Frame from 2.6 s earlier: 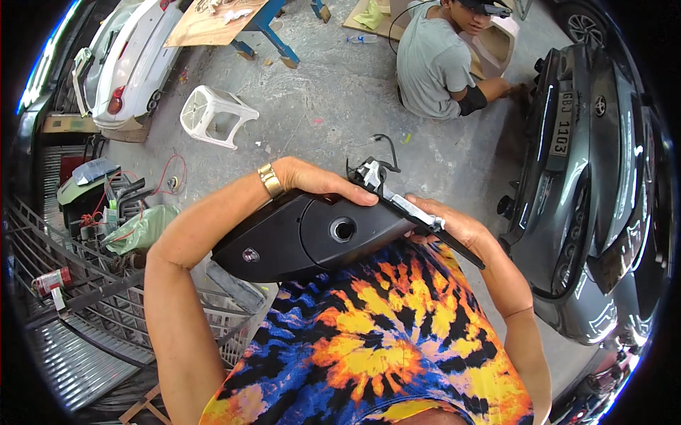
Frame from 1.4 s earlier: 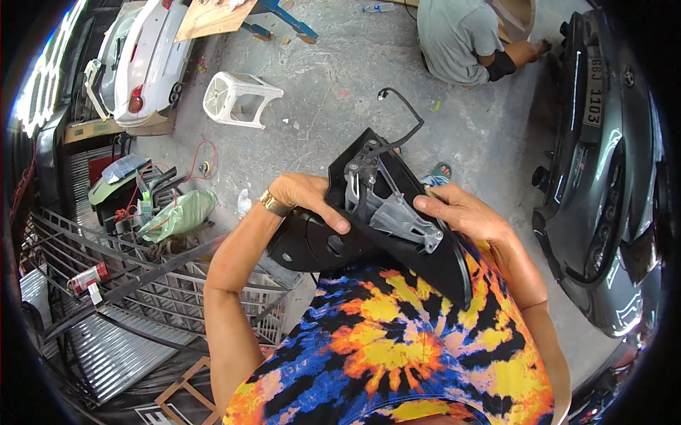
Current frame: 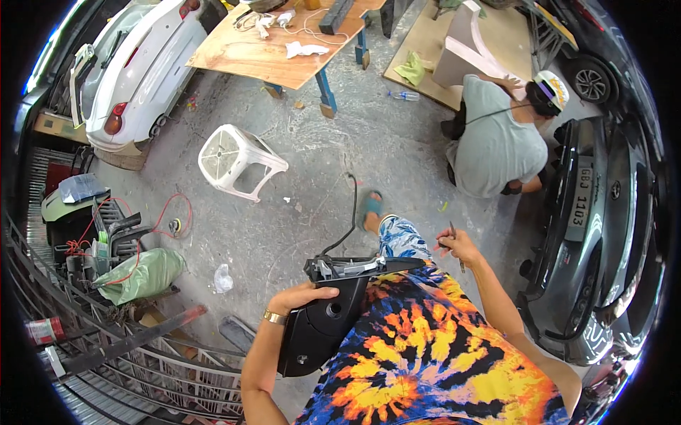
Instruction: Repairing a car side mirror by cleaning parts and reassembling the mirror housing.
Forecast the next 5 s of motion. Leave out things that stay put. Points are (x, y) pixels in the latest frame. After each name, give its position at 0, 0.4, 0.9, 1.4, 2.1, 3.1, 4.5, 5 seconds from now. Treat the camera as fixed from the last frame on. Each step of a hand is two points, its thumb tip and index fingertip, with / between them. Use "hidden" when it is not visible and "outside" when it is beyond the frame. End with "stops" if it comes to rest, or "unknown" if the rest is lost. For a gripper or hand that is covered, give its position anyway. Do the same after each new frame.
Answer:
black car side mirror assembly: (328, 310) (306, 314) (294, 268) (292, 250) (283, 213) (264, 237) (224, 196) (205, 184)
small round black cap: (442, 245) (427, 187) (433, 187) (425, 149) (418, 163) stops
thin flat metal blade: (458, 246) (435, 197) (442, 207) (441, 180) hidden (463, 170) stops
left hand: (337, 290)/(339, 291) (310, 286)/(312, 291) (318, 242)/(313, 254) (337, 236)/(319, 250) (311, 218)/(322, 198) (311, 221)/(308, 232) (158, 157)/(183, 143) (165, 136)/(189, 133)
right hand: (441, 239)/(438, 237) (425, 197)/(412, 181) (433, 196)/(413, 168) (427, 159)/(411, 155) (430, 158)/(438, 154) (288, 372)/(312, 362) (261, 263)/(282, 234) (213, 248)/(252, 224)

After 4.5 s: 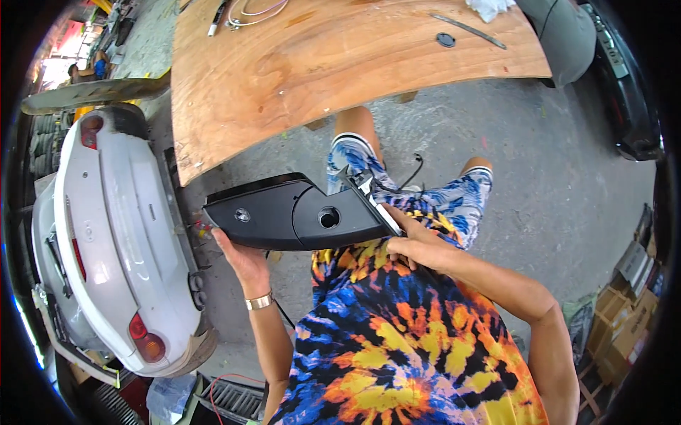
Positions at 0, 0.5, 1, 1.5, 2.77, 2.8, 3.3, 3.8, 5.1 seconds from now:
black car side mirror assembly: (303, 215) (275, 221) (283, 236) (307, 233) (297, 244) (299, 245) (325, 265) (328, 233) (314, 240)
left hand: (209, 233)/(225, 206) (202, 215)/(222, 197) (213, 205)/(234, 192) (249, 187)/(277, 187) (268, 191)/(304, 195) (268, 192)/(304, 196) (271, 196)/(307, 200) (251, 203)/(283, 196) (226, 250)/(236, 218)
right hand: (389, 246)/(383, 208) (335, 265)/(350, 219) (348, 305)/(351, 261) (349, 281)/(350, 257) (343, 212)/(344, 218) (346, 215)/(345, 221) (377, 237)/(377, 245) (386, 197)/(379, 207) (341, 182)/(360, 201)

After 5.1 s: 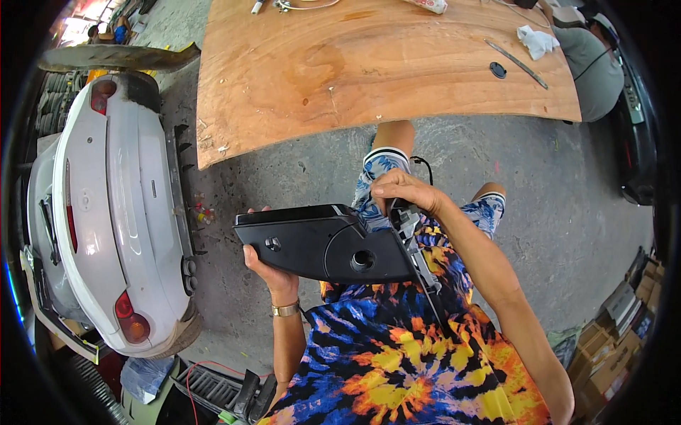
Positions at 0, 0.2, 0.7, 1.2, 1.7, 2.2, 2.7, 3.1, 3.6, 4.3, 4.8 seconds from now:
black car side mirror assembly: (338, 246) (343, 243) (366, 234) (365, 234) (365, 233) (379, 225) (406, 208) (409, 205) (396, 210) (349, 236) (364, 232)
left hand: (241, 244)/(255, 211) (245, 237)/(263, 205) (278, 216)/(310, 205) (281, 215)/(312, 206) (283, 212)/(313, 204) (300, 199)/(325, 194) (319, 206)/(330, 195) (330, 202)/(323, 183) (314, 219)/(308, 196) (283, 241)/(299, 223) (312, 257)/(301, 232)
right hand: (376, 191)/(388, 212) (378, 189)/(393, 209) (386, 181)/(407, 198) (394, 169)/(406, 195) (397, 173)/(408, 201) (417, 184)/(425, 202) (442, 178)/(445, 200) (455, 201)/(443, 187) (446, 179)/(439, 199) (374, 180)/(390, 197) (402, 165)/(393, 185)

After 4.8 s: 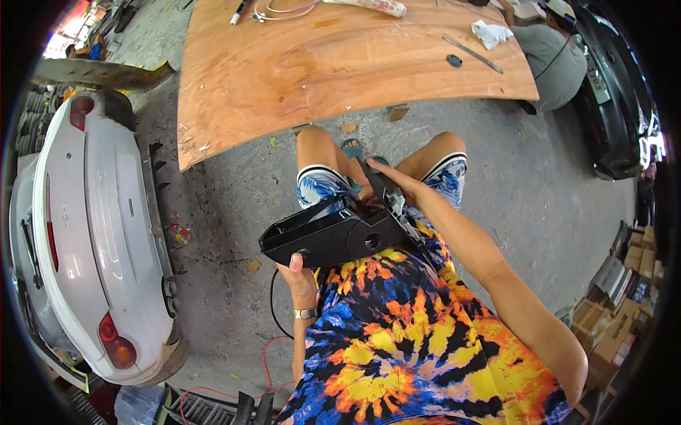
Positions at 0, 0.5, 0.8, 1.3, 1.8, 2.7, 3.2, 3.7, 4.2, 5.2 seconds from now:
black car side mirror assembly: (340, 229) (345, 235) (345, 234) (346, 233) (347, 236) (339, 247) (330, 253) (334, 246) (343, 238) (345, 224)
left hand: (293, 257)/(279, 235) (250, 261)/(279, 238) (252, 256)/(281, 237) (235, 262)/(256, 227) (235, 253)/(269, 228) (228, 270)/(265, 235) (233, 274)/(266, 253) (252, 262)/(271, 259) (269, 265)/(281, 266) (361, 271)/(334, 213)
right hand: (371, 161)/(364, 183) (367, 168)/(362, 174) (367, 164)/(363, 174) (366, 159)/(361, 181) (363, 167)/(356, 178) (402, 209)/(386, 179) (390, 230)/(381, 210) (392, 210)/(383, 201) (398, 206)/(387, 193) (358, 158)/(355, 173)

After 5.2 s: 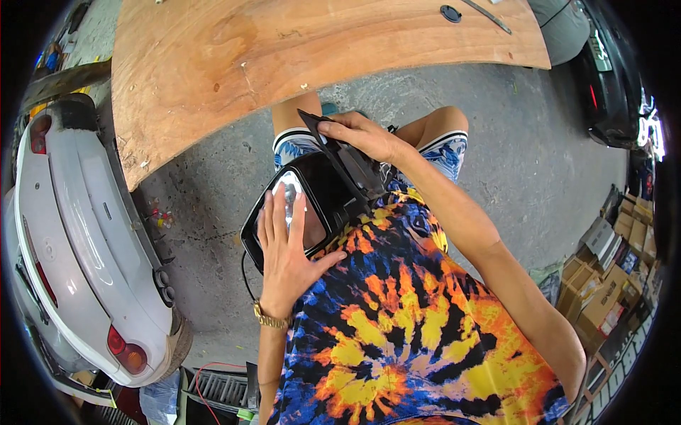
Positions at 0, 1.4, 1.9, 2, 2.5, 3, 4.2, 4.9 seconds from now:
black car side mirror assembly: (313, 202) (324, 211) (327, 197) (327, 198) (342, 174) (396, 164) (361, 188) (385, 182)
left hand: (337, 250)/(299, 193) (309, 217)/(290, 171) (307, 203)/(291, 165) (306, 199)/(292, 162) (329, 171)/(304, 148) (347, 149)/(353, 137) (365, 229)/(368, 202) (382, 170)/(386, 159)
right hand: (321, 126)/(320, 140) (318, 164)/(314, 125) (315, 155)/(314, 122) (325, 151)/(331, 116) (370, 114)/(353, 116) (425, 111)/(398, 112) (338, 135)/(338, 136) (425, 200)/(434, 200)

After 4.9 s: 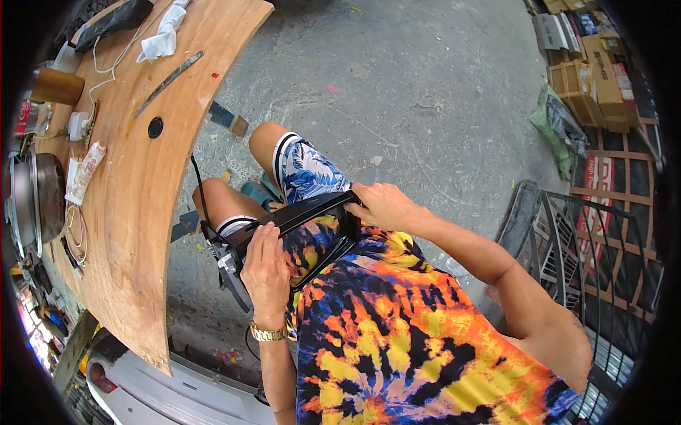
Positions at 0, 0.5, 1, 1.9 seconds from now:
black car side mirror assembly: (298, 238) (302, 230) (312, 238) (279, 258)
left hand: (280, 241)/(275, 230) (313, 185)/(311, 185) (323, 192)/(317, 200) (299, 224)/(283, 211)
right hand: (351, 208)/(362, 195) (347, 194)/(357, 181) (361, 208)/(374, 205) (344, 226)/(347, 213)

